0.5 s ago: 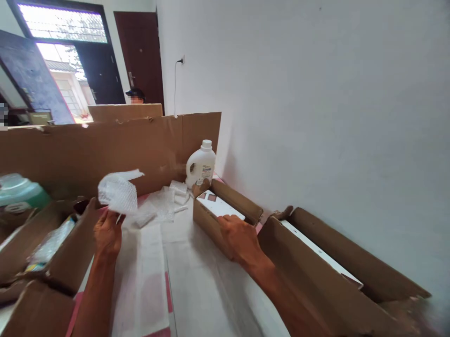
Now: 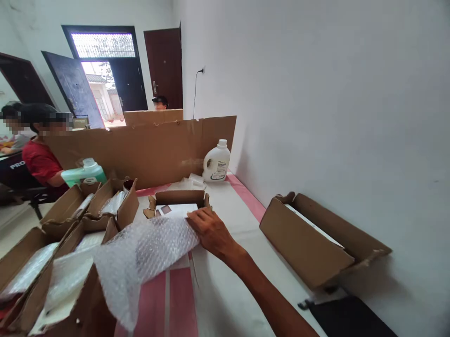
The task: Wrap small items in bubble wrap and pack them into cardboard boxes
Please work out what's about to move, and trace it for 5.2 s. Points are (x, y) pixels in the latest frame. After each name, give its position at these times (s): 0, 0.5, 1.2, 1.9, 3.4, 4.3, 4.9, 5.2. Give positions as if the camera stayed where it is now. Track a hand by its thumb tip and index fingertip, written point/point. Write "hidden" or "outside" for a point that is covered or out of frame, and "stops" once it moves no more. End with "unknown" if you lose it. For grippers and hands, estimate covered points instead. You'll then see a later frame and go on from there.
cardboard box with white and brown carton: (177, 208) (179, 218) stops
long bubble wrap sheet: (154, 218) outside outside outside outside (181, 331) (187, 329) (184, 327)
right hand: (195, 225)/(188, 220) outside outside (203, 278)/(207, 280) outside outside outside outside/(259, 328)

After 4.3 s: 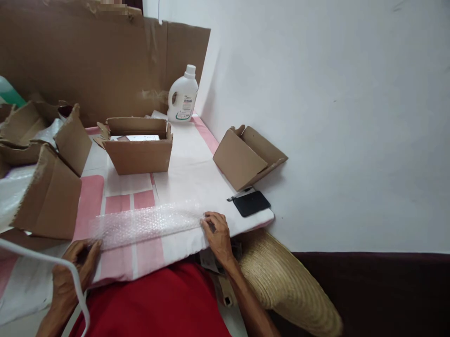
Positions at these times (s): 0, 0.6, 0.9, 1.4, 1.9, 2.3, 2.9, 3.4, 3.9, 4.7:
long bubble wrap sheet: (148, 226) (152, 223) (150, 223) (146, 220) (150, 223) (155, 222) (152, 221) (175, 216) stops
left hand: (99, 244)/(95, 248) (112, 244)/(110, 229) (135, 257)/(138, 236) (130, 260)/(136, 239) (135, 255)/(139, 234) (120, 252)/(118, 236) (111, 239)/(102, 250) (176, 225)/(174, 228) (181, 223)/(176, 225) (165, 223)/(154, 218)
right hand: (204, 220)/(203, 224) (202, 219)/(203, 225) (207, 215)/(204, 212) (127, 263)/(140, 222) (175, 240)/(192, 212) (144, 262)/(140, 237) (139, 264)/(141, 239) (146, 253)/(140, 243) (163, 265)/(162, 263) (169, 239)/(171, 228)

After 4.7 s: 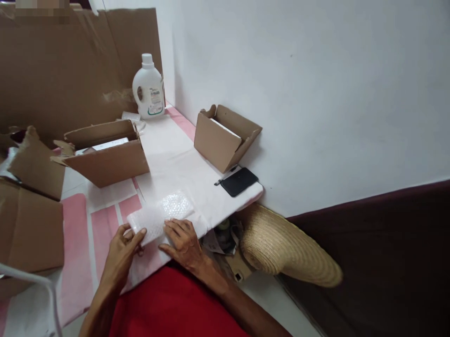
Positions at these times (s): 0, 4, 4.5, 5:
cardboard box with white and brown carton: (104, 154) (113, 159) (60, 170) (53, 166)
long bubble wrap sheet: (160, 214) (118, 147) (53, 153) (46, 149)
left hand: (148, 228)/(141, 225) (102, 202)/(98, 196) unknown
right hand: (161, 241)/(161, 229) (140, 145)/(138, 142) (73, 129)/(64, 143) (90, 148)/(90, 145)

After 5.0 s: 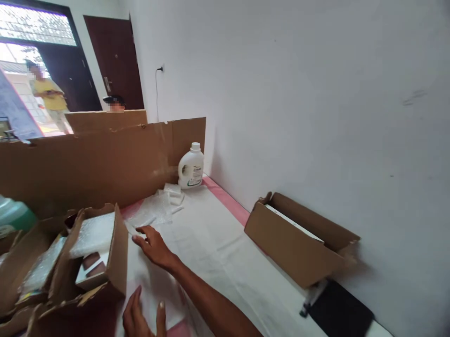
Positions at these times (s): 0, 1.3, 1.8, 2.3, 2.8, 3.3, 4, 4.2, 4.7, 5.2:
cardboard box with flat white carton: (299, 238) (180, 263) (172, 277) stops
small bubble wrap sheet: (134, 227) hidden outside outside outside outside outside outside outside outside
right hand: (134, 236)/(134, 230) (175, 273)/(174, 278) unknown

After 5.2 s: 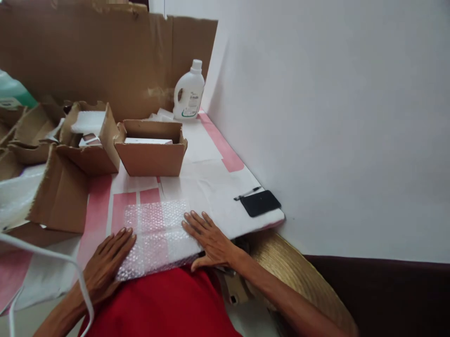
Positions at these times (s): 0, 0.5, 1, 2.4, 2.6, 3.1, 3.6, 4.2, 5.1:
small bubble wrap sheet: (157, 238) (155, 243) (156, 220) (154, 221) (161, 220) (159, 222) (173, 218) (170, 217) (192, 218)
left hand: (127, 270)/(135, 240) (121, 264)/(130, 246) (127, 238)/(124, 239) (147, 250)/(151, 237) (142, 249)/(148, 238) (131, 237)/(123, 249) (168, 229)/(161, 235) (155, 227)/(145, 218) (183, 237)/(191, 222)
right hand: (189, 266)/(182, 223) (190, 256)/(185, 237) (192, 228)/(189, 231) (175, 249)/(181, 224) (150, 256)/(150, 236) (147, 256)/(147, 237) (157, 258)/(154, 247) (166, 244)/(166, 233) (203, 226)/(198, 222)

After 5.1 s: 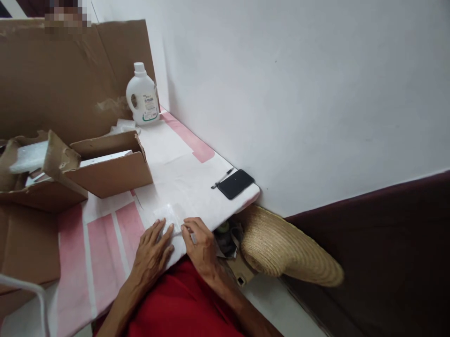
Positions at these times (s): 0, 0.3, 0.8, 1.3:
small bubble wrap sheet: (171, 223) (166, 225) (165, 221) (96, 163)
left hand: (168, 244)/(173, 227) (160, 229)/(162, 220) (158, 219)/(157, 216) (81, 198)/(93, 194)
right hand: (181, 227)/(176, 226) (176, 235)/(169, 224) (170, 220)/(170, 212) (102, 158)/(103, 161)

